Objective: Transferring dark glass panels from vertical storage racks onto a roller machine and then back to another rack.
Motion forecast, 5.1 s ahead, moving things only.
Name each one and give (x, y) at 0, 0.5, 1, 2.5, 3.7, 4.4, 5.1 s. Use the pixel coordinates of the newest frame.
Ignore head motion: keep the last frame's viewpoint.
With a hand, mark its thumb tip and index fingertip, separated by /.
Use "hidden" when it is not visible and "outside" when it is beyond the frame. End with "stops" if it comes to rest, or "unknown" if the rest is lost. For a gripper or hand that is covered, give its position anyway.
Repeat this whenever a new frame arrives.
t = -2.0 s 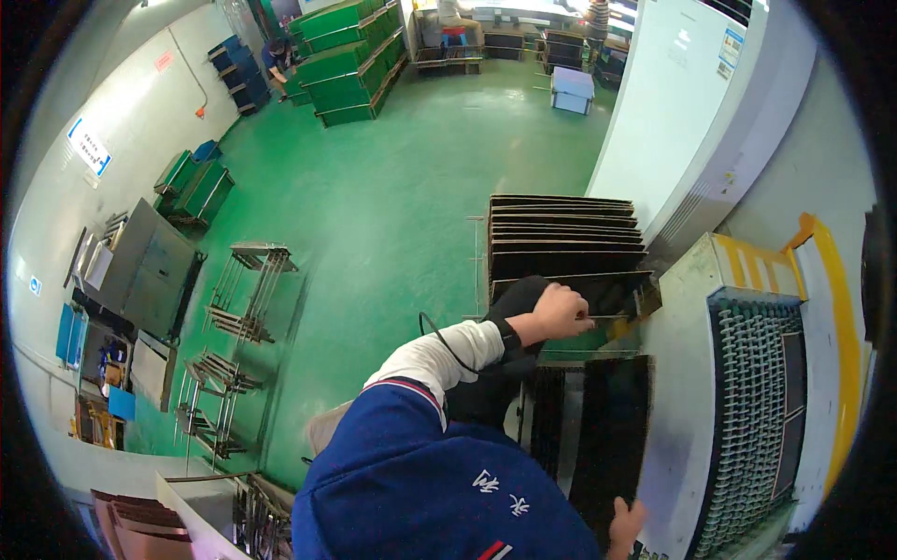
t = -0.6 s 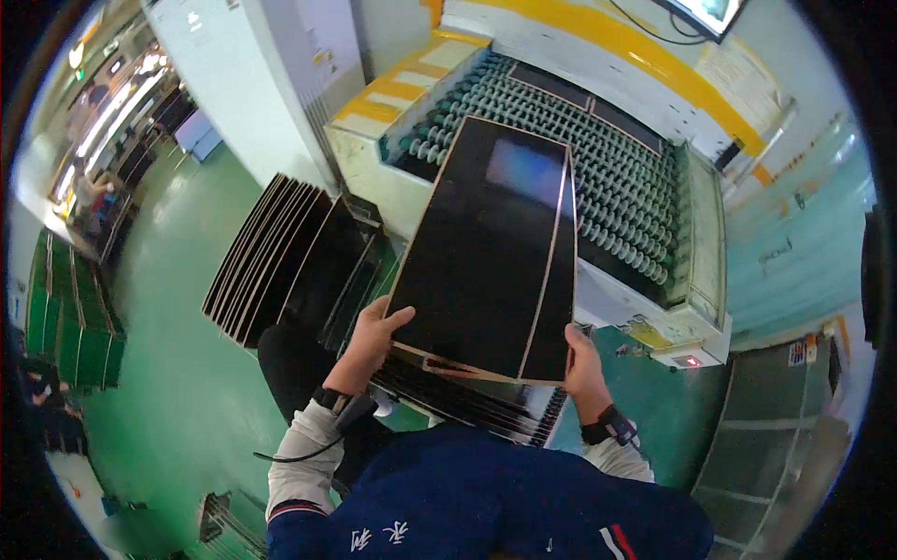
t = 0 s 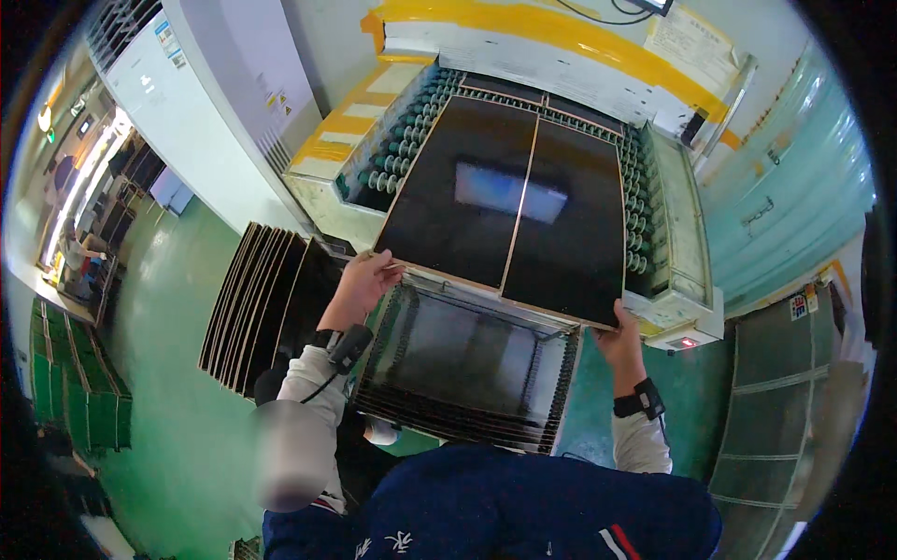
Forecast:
dark copper-edged panel: (462, 189) (479, 160) (481, 151) (266, 257) stops
dark copper-edged panel: (568, 221) (574, 201) (575, 197) (539, 171) stops
left hand: (386, 250)/(390, 251) (384, 240)/(386, 241) (388, 233)/(389, 236) (279, 351)/(277, 351) (290, 342)/(288, 350) stops
right hand: (618, 302)/(606, 298) (611, 295)/(599, 302) (613, 289)/(600, 294) (465, 414)/(471, 401) (478, 398)/(483, 394) stops

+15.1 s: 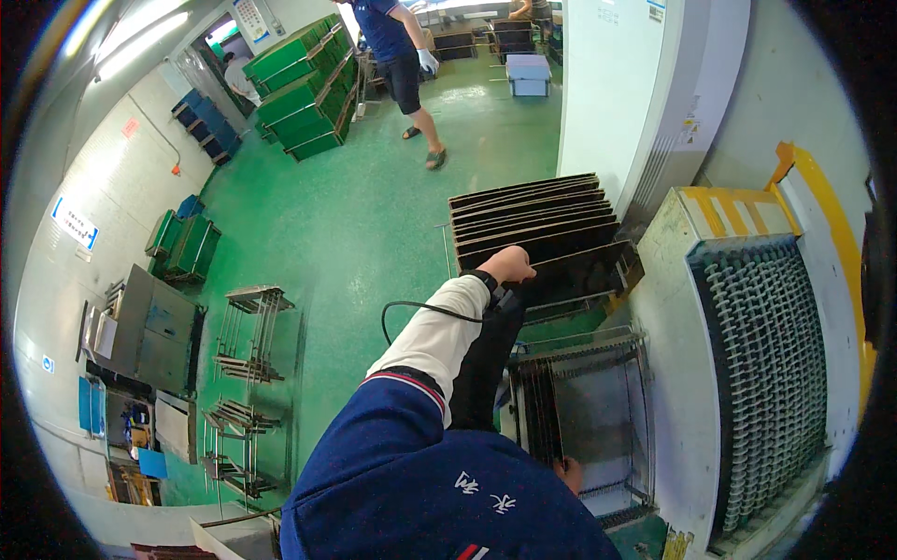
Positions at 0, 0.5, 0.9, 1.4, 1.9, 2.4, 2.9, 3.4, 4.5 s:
dark copper-edged panel: hidden hidden (554, 420) (632, 425) (686, 416) (697, 402) (699, 406) (711, 408) (770, 340)
dark copper-edged panel: hidden hidden (550, 420) (632, 425) (691, 415) (704, 401) (704, 405) (713, 412) (779, 430)
left hand: (532, 275)/(522, 277) (535, 275)/(525, 276) (535, 276)/(525, 274) (533, 277)/(525, 273) (535, 273)/(526, 270) (602, 304)/(593, 304) (638, 361)/(631, 349) (652, 355)/(649, 347) (710, 371)/(726, 346)
right hand: (557, 462)/(563, 460) (557, 468)/(559, 462) (571, 476)/(577, 480) (638, 480)/(649, 479) (719, 455)/(701, 449) (728, 437)/(712, 428) (725, 444)/(714, 431) (668, 477)/(660, 461) (723, 470)/(745, 468)

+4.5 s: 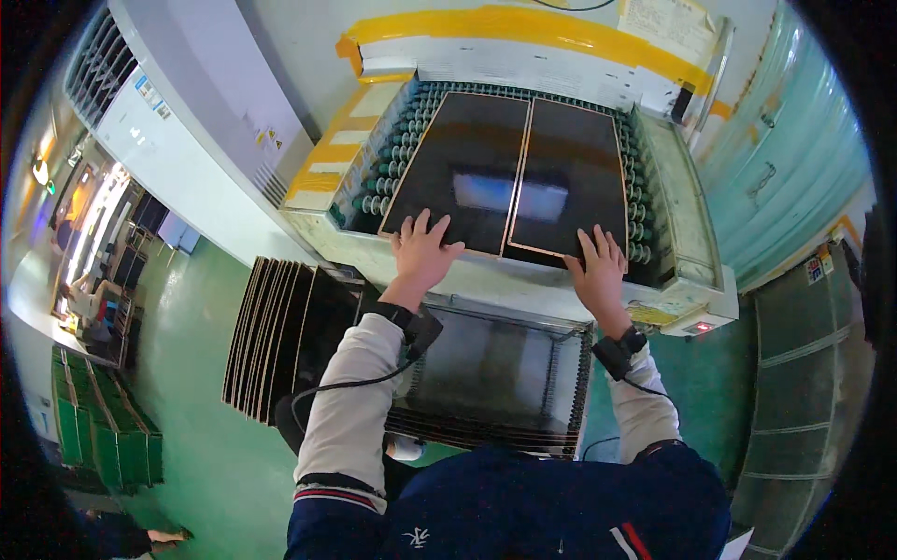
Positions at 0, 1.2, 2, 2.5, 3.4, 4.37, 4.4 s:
dark copper-edged panel: (462, 168) (453, 143) stops
dark copper-edged panel: (569, 178) (572, 162) (524, 177) stops
left hand: (459, 246)/(446, 218) (435, 262)/(428, 238) (307, 382)/(299, 384) (310, 385)/(303, 386) stops
right hand: (574, 257)/(587, 230) (569, 241)/(576, 212) (479, 390)/(473, 376) (500, 429)/(489, 419) (508, 426)/(512, 419) stops

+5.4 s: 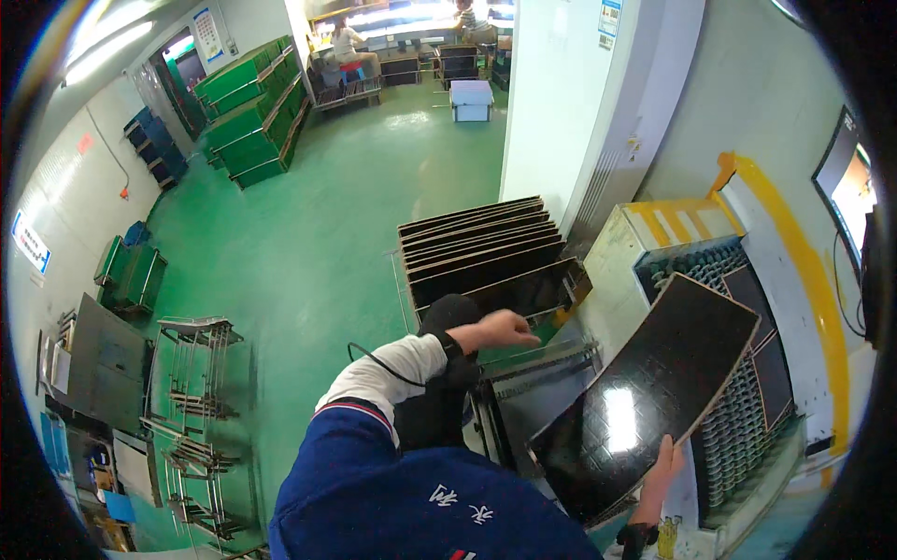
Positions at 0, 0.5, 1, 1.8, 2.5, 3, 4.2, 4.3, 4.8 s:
dark copper-edged panel: (649, 399) (645, 396) (652, 355) (691, 352) (700, 339) (703, 335) (714, 330) stops
dark copper-edged panel: (652, 399) (649, 394) (692, 426) (727, 439) (739, 428) (742, 425) (747, 409) stops
left hand: (536, 342)/(524, 339) (579, 378)/(581, 379) (576, 360)/(588, 354) (613, 343)/(619, 341) (631, 323)/(635, 323) (634, 320)/(639, 319) (483, 280)/(481, 281) (475, 304)/(470, 300) (482, 304)/(471, 301)
right hand: (667, 440)/(662, 443) (689, 423)/(671, 414) (670, 488)/(665, 477) (669, 521)/(668, 511) (687, 504)/(685, 497) (688, 503)/(681, 501) (502, 472)/(507, 457) (493, 477)/(504, 454) (502, 481)/(513, 458)

